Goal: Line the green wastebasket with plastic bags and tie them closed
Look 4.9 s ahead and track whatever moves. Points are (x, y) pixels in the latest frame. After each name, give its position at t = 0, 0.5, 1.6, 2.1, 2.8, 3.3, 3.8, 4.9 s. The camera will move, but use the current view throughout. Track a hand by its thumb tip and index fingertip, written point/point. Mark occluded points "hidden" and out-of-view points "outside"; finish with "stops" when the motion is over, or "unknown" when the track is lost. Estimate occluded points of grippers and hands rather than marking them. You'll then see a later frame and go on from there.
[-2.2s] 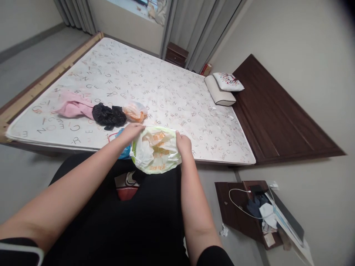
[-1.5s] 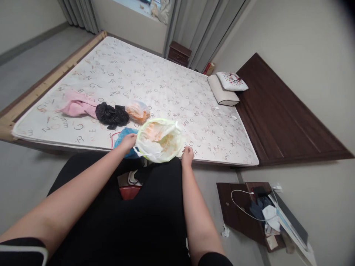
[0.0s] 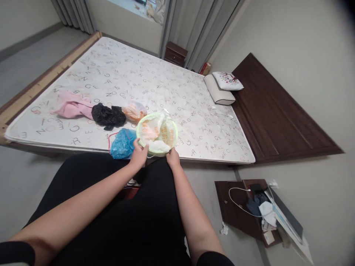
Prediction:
green wastebasket: (157, 135) (160, 144) (155, 145) (161, 142) (163, 143) (163, 142) stops
white plastic bag with orange print: (157, 133) (162, 142) (157, 144) (159, 139) (151, 143) hidden hidden (161, 140)
left hand: (147, 146)/(139, 138) (145, 149)/(142, 132) (139, 148)/(138, 132) (160, 149)/(163, 148) (158, 156)/(160, 146) unknown
right hand: (165, 152)/(166, 148) (172, 150)/(170, 145) (177, 144)/(176, 143) (173, 150)/(178, 144) (171, 154)/(175, 147) (172, 153)/(175, 146) (171, 153)/(175, 146) (177, 150)/(179, 148)

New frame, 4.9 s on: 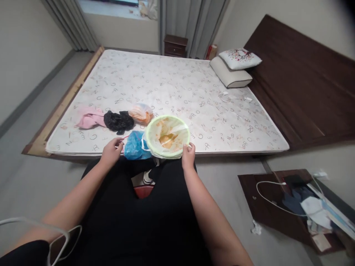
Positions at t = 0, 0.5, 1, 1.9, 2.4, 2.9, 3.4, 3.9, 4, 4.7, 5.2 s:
left hand: (123, 143)/(124, 140) (114, 152)/(118, 156) (110, 151)/(107, 161) (111, 151)/(107, 160) (111, 151)/(107, 159) (111, 151)/(107, 159) (110, 150)/(114, 147) stops

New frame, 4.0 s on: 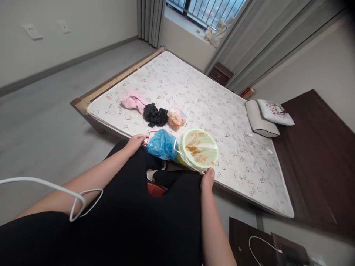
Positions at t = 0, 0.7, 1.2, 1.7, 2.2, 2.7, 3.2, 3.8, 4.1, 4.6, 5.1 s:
right hand: (211, 167)/(207, 165) (211, 167)/(206, 166) (211, 167)/(206, 166) (210, 167)/(206, 166) (210, 167)/(205, 166) (210, 167)/(205, 166) (211, 170)/(209, 169) (211, 172)/(212, 172) (211, 171)/(211, 171) (211, 170)/(210, 170) (216, 170)/(217, 169)

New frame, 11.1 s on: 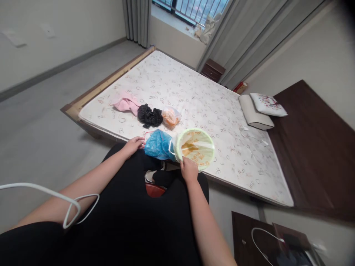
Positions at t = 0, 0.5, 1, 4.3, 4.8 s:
green wastebasket: (195, 150) (194, 154) (191, 156) (267, 163) (268, 163)
white plastic bag with orange print: (196, 149) (199, 151) (198, 151) (194, 142) (192, 143)
left hand: (145, 142)/(145, 140) (145, 146)/(146, 143) (145, 147)/(146, 145) (191, 141)/(189, 136) unknown
right hand: (182, 161)/(183, 159) (182, 162)/(183, 160) (183, 162)/(184, 161) (211, 153)/(210, 153) (207, 155)/(207, 154)

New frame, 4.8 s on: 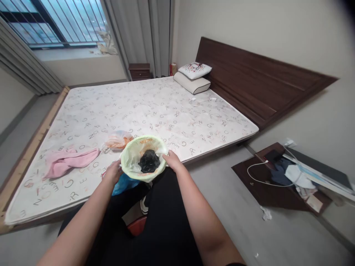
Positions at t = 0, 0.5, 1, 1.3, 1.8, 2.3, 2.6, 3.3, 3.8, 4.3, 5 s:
green wastebasket: (144, 159) (125, 174) stops
white plastic bag with orange print: (142, 156) (134, 163) (129, 164) (128, 162) (126, 171) (141, 179) (145, 163) (148, 162) (154, 161) (144, 177) (148, 171)
crumpled black plastic bag: (149, 161) (147, 161) (145, 162) (144, 158) (145, 163) (149, 169) (153, 161) hidden hidden hidden hidden
right hand: (162, 155)/(163, 153) (150, 166)/(151, 164) (163, 157)/(165, 154) (174, 145)/(176, 142) (144, 152)/(143, 140) (136, 154)/(134, 158) (150, 139)/(151, 144) (159, 145)/(156, 144) (119, 174)/(123, 173) (125, 157)/(125, 153) (151, 150)/(152, 152)

